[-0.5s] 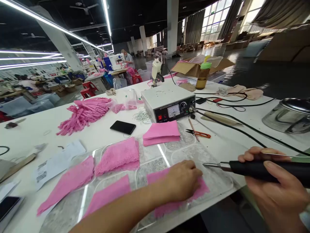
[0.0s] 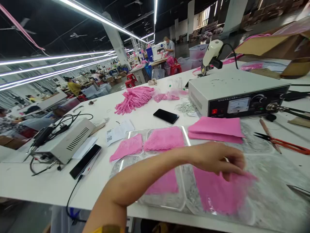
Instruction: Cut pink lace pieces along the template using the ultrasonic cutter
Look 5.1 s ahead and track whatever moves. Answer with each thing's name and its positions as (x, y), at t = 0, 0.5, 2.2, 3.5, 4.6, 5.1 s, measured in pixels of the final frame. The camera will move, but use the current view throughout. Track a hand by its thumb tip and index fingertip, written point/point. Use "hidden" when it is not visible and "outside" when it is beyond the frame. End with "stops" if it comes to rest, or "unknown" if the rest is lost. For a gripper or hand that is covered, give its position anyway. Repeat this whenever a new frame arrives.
pink floral lace piece: (223, 189) (164, 181) (145, 162) (159, 143) hidden hidden
pink scalloped lace panel: hidden hidden hidden hidden (163, 183) (159, 176)
left hand: (244, 177)/(235, 173) (146, 177)/(147, 178) (122, 156)/(123, 159) (149, 143)/(149, 148) (133, 191)/(135, 189) (150, 150)/(148, 149)

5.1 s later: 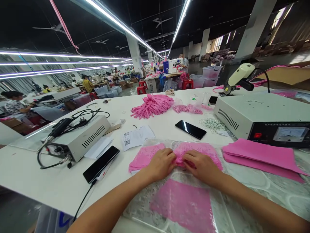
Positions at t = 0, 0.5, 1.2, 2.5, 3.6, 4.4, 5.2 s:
sheer pink lace piece: (180, 157) (183, 157) (205, 157) outside outside stops
plain pink mesh piece: hidden hidden hidden hidden (262, 148) (293, 178) (304, 184)
left hand: (177, 164)/(174, 163) (176, 154)/(177, 159) (196, 166)/(185, 160) (237, 175)/(239, 180) (249, 153)/(247, 146) (281, 163)/(293, 150) (303, 180)/(294, 177)
right hand: (184, 160)/(183, 165) (180, 158)/(185, 164) (195, 143)/(199, 147) outside/(298, 199) (265, 154)/(266, 151) outside/(297, 166) outside/(286, 158)

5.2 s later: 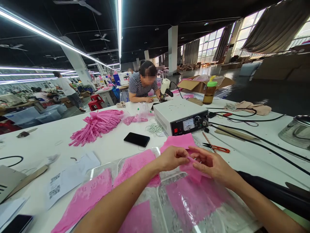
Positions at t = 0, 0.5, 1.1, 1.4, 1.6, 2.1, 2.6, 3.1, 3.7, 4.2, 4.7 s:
plain pink mesh piece: (193, 166) (203, 171) (201, 168) (179, 163) (147, 181) (159, 192) (173, 180) (173, 179) (201, 164) (204, 187) (199, 192)
left hand: (192, 162)/(189, 162) (193, 162)/(193, 163) (188, 154)/(192, 157) (168, 151)/(173, 153) (145, 163)/(149, 168) (153, 167)/(159, 169) (161, 158)/(167, 160) (166, 157)/(171, 158) (196, 141)/(197, 146) (182, 187)/(185, 190) (173, 170)/(174, 168)
right hand: (192, 161)/(185, 149) (204, 162)/(205, 165) (206, 157)/(203, 157) (185, 157)/(184, 159) (159, 166)/(159, 171) (172, 163)/(176, 172) (182, 156)/(186, 166) (187, 153)/(191, 164) (217, 147)/(217, 152) (204, 211)/(196, 217) (195, 205)/(187, 200)

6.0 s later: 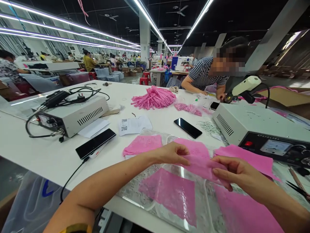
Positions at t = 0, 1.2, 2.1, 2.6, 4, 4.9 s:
plain pink mesh piece: (245, 212) (245, 212) (245, 212) (245, 212) (278, 217) (266, 211)
sheer pink fabric piece: (201, 163) (189, 173) (187, 191) (174, 190) (176, 175) (176, 175)
left hand: (193, 167)/(191, 161) (181, 151)/(184, 149) (186, 182)/(175, 182) (159, 178)/(158, 180) (233, 206)/(245, 214) (229, 223)/(235, 223)
right hand: (210, 171)/(211, 174) (194, 184)/(192, 180) (198, 196)/(198, 199) (187, 193)/(187, 188) outside (263, 225)/(260, 229)

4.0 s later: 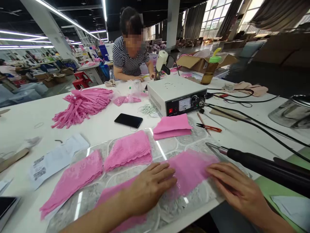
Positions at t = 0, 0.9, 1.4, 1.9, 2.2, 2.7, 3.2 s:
plain pink mesh piece: (190, 170) (185, 168) (186, 168) (197, 171) stops
left hand: (166, 184)/(177, 181) (164, 206)/(172, 198) (164, 200)/(172, 191) (187, 181)/(199, 174) (188, 181)/(198, 170) (186, 179)/(196, 169) (184, 179)/(194, 168)
right hand: (215, 178)/(205, 173) (185, 183)/(182, 190) (190, 184)/(183, 186) (221, 170)/(218, 169) (221, 169)/(220, 174) (224, 169)/(222, 174) (221, 169)/(220, 173)

